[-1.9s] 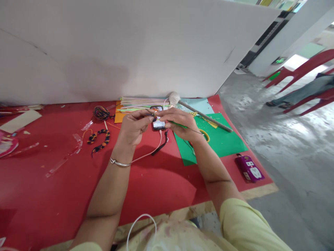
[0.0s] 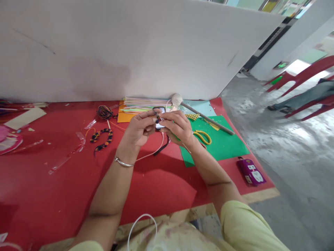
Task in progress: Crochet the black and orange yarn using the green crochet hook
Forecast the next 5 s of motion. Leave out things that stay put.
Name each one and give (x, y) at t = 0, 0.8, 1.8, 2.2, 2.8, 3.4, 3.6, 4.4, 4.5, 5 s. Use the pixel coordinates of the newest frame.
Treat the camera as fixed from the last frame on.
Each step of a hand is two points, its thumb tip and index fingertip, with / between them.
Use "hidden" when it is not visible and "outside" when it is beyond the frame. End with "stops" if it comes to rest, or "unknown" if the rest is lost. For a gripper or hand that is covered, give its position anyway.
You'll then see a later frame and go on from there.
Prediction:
green crochet hook: (173, 135) (175, 131) (187, 122) (194, 138) (183, 154) (176, 146) (178, 142) (175, 130) stops
small black and orange crochet piece: (158, 119) (157, 116) (160, 121) (172, 128) (160, 147) (152, 145) (155, 140) (158, 131) (157, 130) (159, 128)
left hand: (159, 120)/(159, 113) (155, 119)/(157, 110) (160, 123)/(161, 114) (173, 129)/(166, 117) (161, 152)/(154, 133) (150, 144)/(149, 136) (154, 143)/(148, 134) (157, 132)/(152, 127) (156, 132)/(152, 127) (154, 126)/(154, 124)
right hand: (162, 131)/(158, 125) (163, 129)/(161, 120) (174, 122)/(166, 122) (180, 132)/(173, 123) (171, 149)/(162, 138) (156, 143)/(159, 133) (159, 137)/(161, 129) (162, 129)/(162, 123) stops

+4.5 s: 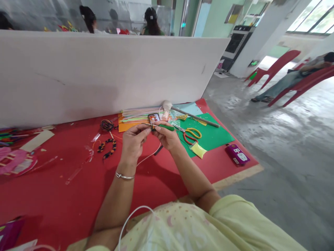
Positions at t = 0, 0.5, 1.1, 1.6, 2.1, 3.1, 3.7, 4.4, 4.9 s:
green crochet hook: (165, 126) (166, 127) (165, 138) (159, 134) (158, 131) (163, 133) stops
right hand: (156, 128)/(156, 124) (156, 127)/(157, 124) (159, 140)/(156, 131) (159, 126)/(155, 122) (159, 126)/(156, 123) (155, 133)/(155, 131) (156, 133)/(157, 131) stops

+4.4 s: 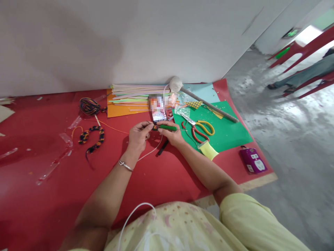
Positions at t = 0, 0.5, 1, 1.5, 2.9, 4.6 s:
green crochet hook: (167, 127) (167, 126) (164, 122) (162, 120) (175, 132) (175, 132)
small black and orange crochet piece: (156, 127) (156, 128) (151, 125) (148, 125) (160, 132) (158, 130)
black strap with clip: (163, 147) (163, 147) (163, 150) (173, 156) stops
left hand: (155, 125)/(151, 124) (155, 125)/(151, 125) (151, 123)/(146, 124) (147, 123)/(143, 122) (157, 128)/(156, 128) (136, 117)/(147, 111)
right hand: (157, 130)/(157, 124) (160, 129)/(157, 124) (168, 151)/(164, 148) (166, 127)/(166, 126) (164, 131)/(161, 128) (163, 129)/(164, 127)

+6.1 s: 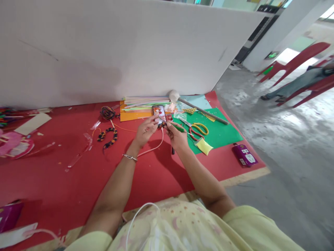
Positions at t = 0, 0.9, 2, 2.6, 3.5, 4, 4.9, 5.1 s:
green crochet hook: (177, 128) (176, 130) (171, 131) (168, 132) (168, 132) (163, 128) (165, 127) (171, 125)
small black and orange crochet piece: (162, 125) (161, 126) (162, 127) (158, 127) (155, 126) (153, 125) (155, 125) (159, 125)
small yellow packet: (204, 146) (204, 146) (204, 146) (201, 147) (210, 152) (206, 156) hidden hidden
right hand: (167, 124)/(169, 122) (167, 126)/(169, 125) (162, 130)/(162, 127) (198, 149)/(197, 144) (156, 127)/(154, 127) (200, 159)/(200, 156) (158, 129)/(156, 124) (163, 123)/(161, 123)

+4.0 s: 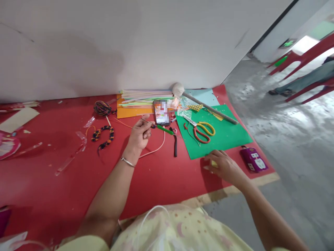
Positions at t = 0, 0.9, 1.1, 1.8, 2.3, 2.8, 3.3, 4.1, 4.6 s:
green crochet hook: (165, 130) (167, 129) (174, 127) (176, 129) (176, 130) (168, 129) (169, 130) (169, 129) (174, 127)
small black and orange crochet piece: (153, 126) (156, 126) (160, 126) (162, 128) (161, 127) (156, 126) stops
left hand: (152, 124)/(149, 117) (154, 125)/(150, 118) (157, 125)/(153, 118) (162, 127)/(158, 118) (160, 124)/(157, 119) (156, 125)/(151, 119) stops
right hand: (205, 163)/(204, 160) (159, 132)/(156, 124) (166, 125)/(163, 124) (163, 129)/(165, 127) (164, 128)/(166, 128) (167, 127)/(164, 112) (168, 122)/(162, 106) (161, 130)/(158, 126) (163, 125)/(160, 125)

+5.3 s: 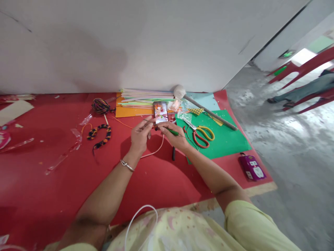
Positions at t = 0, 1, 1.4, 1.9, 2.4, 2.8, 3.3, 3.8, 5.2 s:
green crochet hook: (172, 131) (173, 129) (177, 125) (178, 126) (177, 128) (172, 135) (167, 142) (170, 132) (166, 139)
left hand: (154, 124)/(152, 117) (155, 129)/(154, 121) (157, 134)/(157, 123) (157, 133)/(157, 124) (158, 133)/(157, 124) (156, 129)/(154, 123) (153, 127)/(152, 123) (153, 128)/(155, 124) (154, 125)/(153, 121)
right hand: (161, 129)/(157, 127) (164, 128)/(160, 127) (169, 126)/(165, 128) (168, 127)/(165, 129) (166, 131)/(163, 133) (162, 135)/(158, 134) (157, 137)/(153, 134) (160, 129)/(155, 129) (158, 134)/(154, 130)

